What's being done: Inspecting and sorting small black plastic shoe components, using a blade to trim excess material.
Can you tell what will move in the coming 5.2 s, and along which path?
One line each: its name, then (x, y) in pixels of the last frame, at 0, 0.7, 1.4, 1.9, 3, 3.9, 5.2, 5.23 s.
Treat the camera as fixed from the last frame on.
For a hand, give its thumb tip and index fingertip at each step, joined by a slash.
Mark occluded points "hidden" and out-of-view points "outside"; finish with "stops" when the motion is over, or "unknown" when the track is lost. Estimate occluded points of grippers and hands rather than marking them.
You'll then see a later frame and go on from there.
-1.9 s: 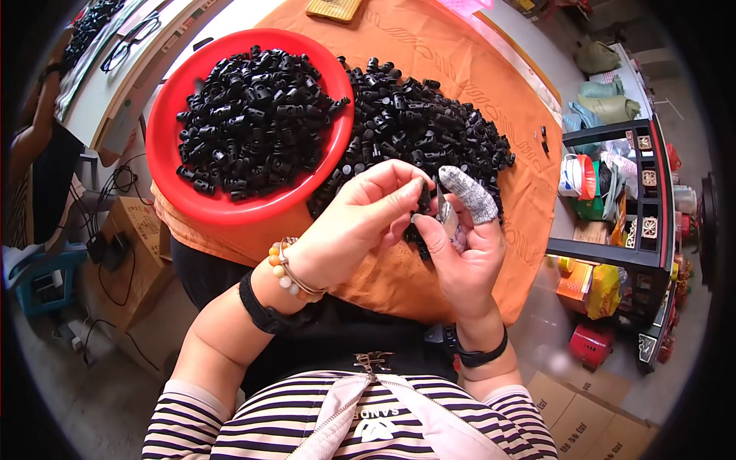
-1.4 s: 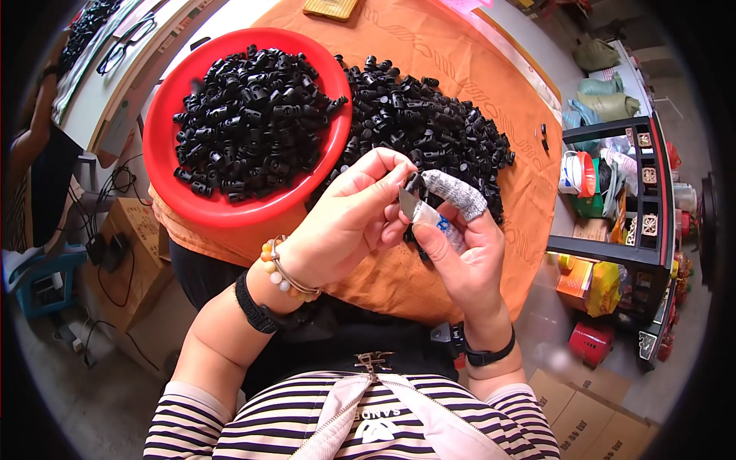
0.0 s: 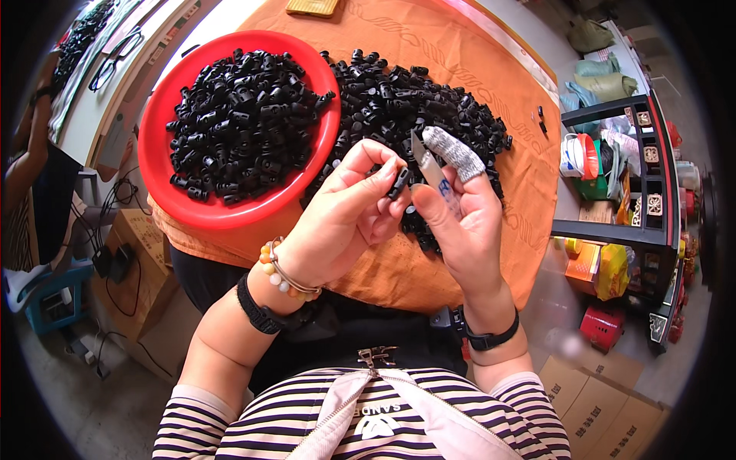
small utility blade with wrapped handle: (435, 175) (413, 201) (435, 179) (420, 211) (450, 168) (408, 205) stops
small black plastic part: (398, 183) (393, 167) (380, 166) hidden hidden hidden hidden hidden
small black plastic part: hidden hidden hidden hidden (408, 192) (384, 171) (390, 176) (390, 176)
left hand: (387, 165)/(393, 168) (376, 163)/(382, 156) (369, 153)/(380, 148) (216, 92)/(236, 59) (398, 181)/(411, 174) (369, 144)/(391, 156) (377, 150)/(391, 163) (376, 150)/(391, 163)
right hand: (420, 189)/(430, 140) (404, 211)/(410, 167) (431, 192)/(434, 150) (417, 220)/(423, 170) (434, 173)/(435, 139) (398, 220)/(411, 156) (404, 216)/(413, 172) (404, 216)/(413, 172)

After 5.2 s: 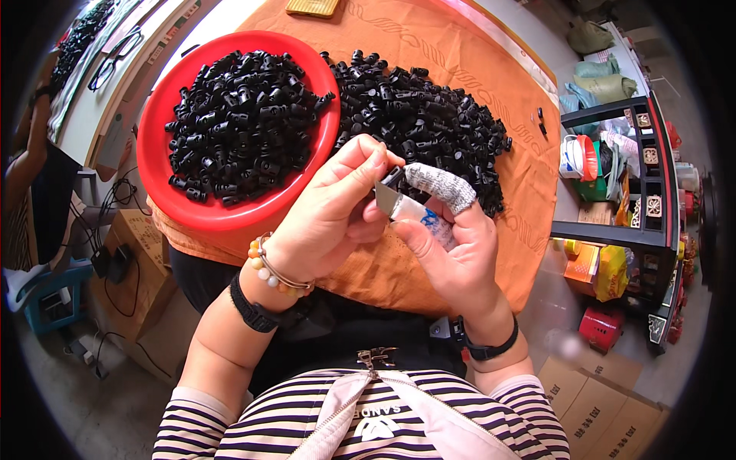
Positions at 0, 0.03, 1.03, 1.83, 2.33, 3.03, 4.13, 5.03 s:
small utility blade with wrapped handle: (409, 212) (409, 212) (425, 181) (406, 200) (405, 200) (410, 192) (432, 199) (448, 182)
small black plastic part: (391, 178) (390, 178) (384, 180) (383, 167) (385, 169) (374, 178) hidden hidden
left hand: (377, 151)/(392, 164) (377, 151)/(391, 164) (372, 154)/(390, 166) (367, 149)/(384, 155) (370, 146)/(385, 158) (366, 150)/(383, 157) (216, 91)/(233, 60) (407, 180)/(416, 183)
right hand: (405, 218)/(413, 174) (404, 218)/(414, 174) (425, 194)/(424, 156) (398, 210)/(407, 164) (398, 211)/(405, 169) (404, 202)/(404, 167) (416, 207)/(433, 160) (419, 205)/(438, 132)

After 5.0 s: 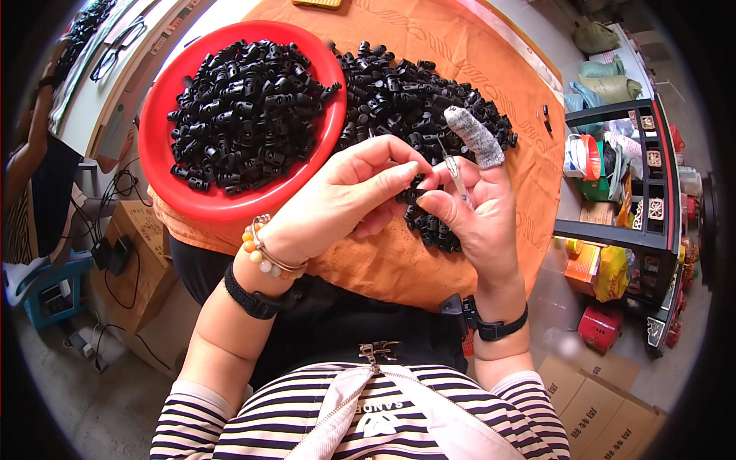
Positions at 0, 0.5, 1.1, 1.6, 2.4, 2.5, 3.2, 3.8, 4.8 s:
small utility blade with wrapped handle: (455, 175) (422, 193) (423, 190) (423, 192) (424, 197) (425, 197) (422, 195) (429, 195) (429, 191)
small black plastic part: (416, 182) (397, 160) (402, 158) (401, 163) (409, 163) (409, 163) (404, 165) (404, 166) (399, 172)
left hand: (414, 172)/(424, 175) (388, 149)/(411, 140) (390, 147)/(408, 142) (390, 154)/(409, 148) (397, 157)/(414, 148) (398, 157)/(415, 147) (394, 160)/(409, 149) (392, 153)/(412, 151) (390, 157)/(415, 152)
right hand: (426, 197)/(446, 125) (418, 205)/(425, 156) (418, 205)/(421, 160) (416, 205)/(425, 164) (412, 211)/(428, 164) (413, 212)/(428, 165) (417, 207)/(424, 166) stops

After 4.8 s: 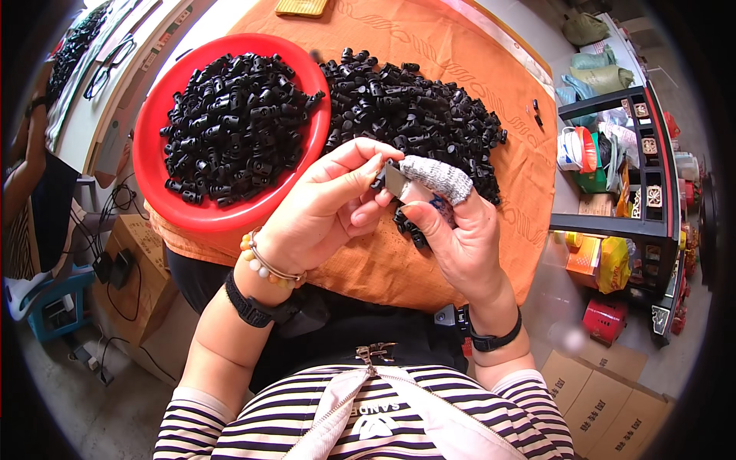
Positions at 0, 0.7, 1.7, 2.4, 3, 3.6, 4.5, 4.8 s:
small utility blade with wrapped handle: (415, 193) (452, 161) (441, 192) (436, 168) (411, 195) (409, 199) stops
small black plastic part: (383, 176) (286, 96) hidden hidden hidden hidden hidden hidden
left hand: (373, 162)/(399, 155) (265, 106)/(281, 70) (387, 161)/(406, 162) (385, 171)/(408, 157) (374, 167)/(390, 149) (375, 170)/(387, 152) unknown
right hand: (407, 207)/(411, 169) (426, 173)/(450, 122) (422, 203)/(440, 134) (435, 183)/(439, 133) (409, 207)/(411, 164) (409, 210)/(406, 168) (412, 213)/(412, 168) (413, 215)/(409, 173)

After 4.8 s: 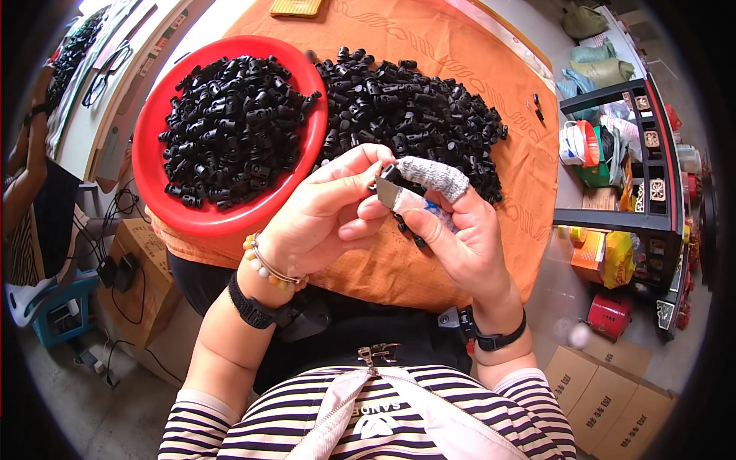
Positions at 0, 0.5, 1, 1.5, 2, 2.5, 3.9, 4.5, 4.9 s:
small utility blade with wrapped handle: (408, 202) (428, 163) (432, 170) (401, 207) (461, 183) (452, 192) (403, 202) (400, 204) (414, 195)
small black plastic part: (384, 176) (388, 178) (281, 94) hidden hidden hidden hidden hidden hidden
small black plastic part: hidden hidden hidden hidden (411, 177) (405, 171) (381, 172) (379, 175) (376, 185)
left hand: (374, 166)/(390, 164) (378, 169)/(396, 164) (255, 105)/(274, 80) (262, 106)/(290, 78) (387, 173)/(394, 169) (380, 159)/(402, 154) (366, 152)/(377, 159) (366, 152)/(381, 159) (369, 157)/(384, 164)
right hand: (410, 214)/(406, 172) (428, 180)/(431, 134) (410, 188)/(426, 135) (409, 216)/(404, 172) (434, 182)/(458, 133) (415, 191)/(457, 129) (397, 218)/(399, 172) (395, 217)/(399, 162) (408, 211)/(411, 165)

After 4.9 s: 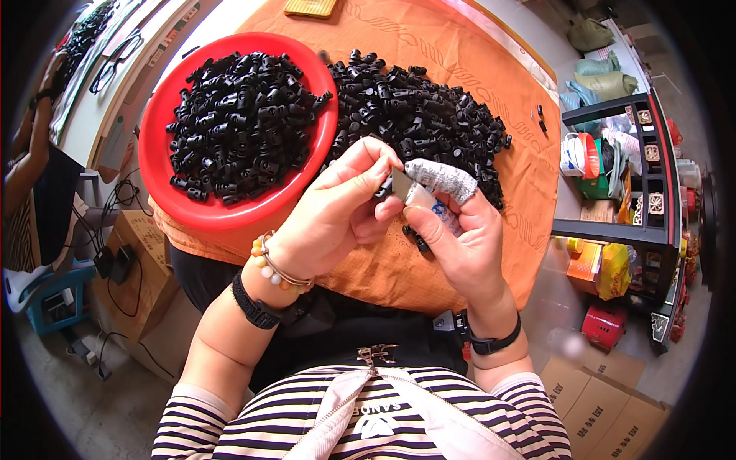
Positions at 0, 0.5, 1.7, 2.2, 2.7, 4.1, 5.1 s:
small utility blade with wrapped handle: (421, 199) (433, 193) (456, 213) (403, 237) (448, 208) (411, 210) (408, 214)
small black plastic part: (384, 187) (347, 143) hidden hidden hidden hidden hidden
small black plastic part: hidden hidden hidden hidden (417, 212) (389, 180) (389, 180)
left hand: (379, 160)/(393, 167) (329, 127)/(357, 120) (379, 159)/(396, 149) (356, 139)/(368, 130) (415, 193)/(421, 200) (377, 152)/(385, 163) (384, 155)/(391, 168)
right hand: (414, 214)/(419, 169) (417, 209)/(425, 164) (440, 217)/(452, 178) (417, 240)/(400, 201) (426, 222)/(442, 161) (402, 227)/(408, 187) (402, 230)/(406, 185)

